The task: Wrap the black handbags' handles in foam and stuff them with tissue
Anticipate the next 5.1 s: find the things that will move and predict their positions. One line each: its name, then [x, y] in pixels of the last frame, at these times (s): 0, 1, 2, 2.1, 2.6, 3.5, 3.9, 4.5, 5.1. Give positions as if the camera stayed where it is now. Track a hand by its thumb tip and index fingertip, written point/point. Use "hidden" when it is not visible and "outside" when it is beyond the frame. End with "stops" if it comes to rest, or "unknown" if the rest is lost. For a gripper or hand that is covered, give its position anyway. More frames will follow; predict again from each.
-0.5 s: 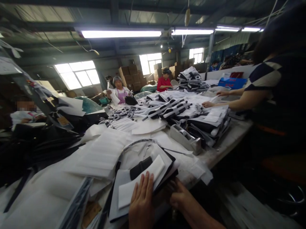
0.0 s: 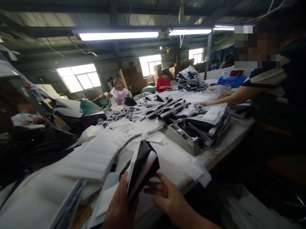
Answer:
black handbag with white foam padding: [134, 175] [125, 172] [137, 181] [135, 182] stops
thin white wrapping strip: hidden hidden hidden hidden [153, 146] [144, 152] [155, 187] [159, 194] [160, 192]
left hand: [131, 190]/[125, 178] [124, 185]/[112, 173] [143, 198]/[150, 183] [145, 200]/[150, 185] [144, 201]/[150, 186] [143, 200]/[150, 186] [143, 197]/[149, 185] [147, 202]/[156, 187] [151, 201]/[157, 189]
right hand: [151, 196]/[147, 175] [154, 178]/[152, 169] [174, 209]/[163, 205] [163, 179]/[155, 177] [144, 155]/[146, 153] [142, 164]/[141, 163] [161, 187]/[150, 188] [167, 194]/[155, 193] [166, 195]/[157, 195]

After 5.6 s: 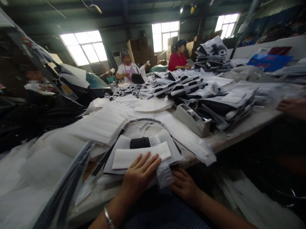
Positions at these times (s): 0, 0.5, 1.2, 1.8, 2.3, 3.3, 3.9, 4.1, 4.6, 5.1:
thin white wrapping strip: [164, 169] [163, 172] [160, 152] [159, 150] [159, 151] [162, 154] [163, 157] [163, 157] [159, 154] [159, 153]
left hand: [154, 170]/[161, 159] [154, 170]/[160, 158] [155, 170]/[159, 157] [155, 164]/[159, 156] [153, 167]/[159, 160] [154, 169]/[159, 162] [153, 169]/[160, 161] [153, 169]/[160, 162] [154, 168]/[158, 164] [155, 164]/[157, 165]
right hand: [171, 186]/[165, 184] [171, 193]/[164, 192] [163, 165]/[159, 158] [162, 160]/[161, 160] [164, 162]/[162, 162] [170, 183]/[161, 183] [167, 190]/[161, 189] [168, 190]/[161, 189] [165, 154]/[157, 158] [166, 155]/[160, 158]

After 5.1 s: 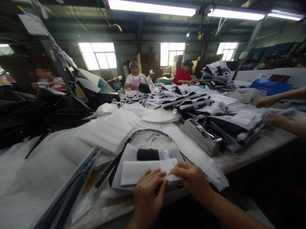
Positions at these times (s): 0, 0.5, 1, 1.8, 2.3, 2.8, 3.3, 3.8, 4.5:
piece of clear tape: hidden hidden hidden hidden hidden [216, 128] [224, 144] [220, 144] [227, 152]
left hand: [165, 182]/[168, 184] [165, 176]/[167, 179] [162, 175]/[161, 166] [165, 184]/[174, 175] [167, 184]/[172, 176] [165, 183]/[171, 176] [165, 183]/[172, 177] [166, 185]/[173, 176] [169, 186]/[175, 175]
right hand: [177, 173]/[170, 176] [169, 169]/[171, 174] [170, 167]/[173, 170] [173, 163]/[172, 161] [210, 133]/[211, 136] [219, 126]/[216, 131] [226, 144]/[226, 150] [221, 144]/[222, 150] [232, 153]/[228, 155]

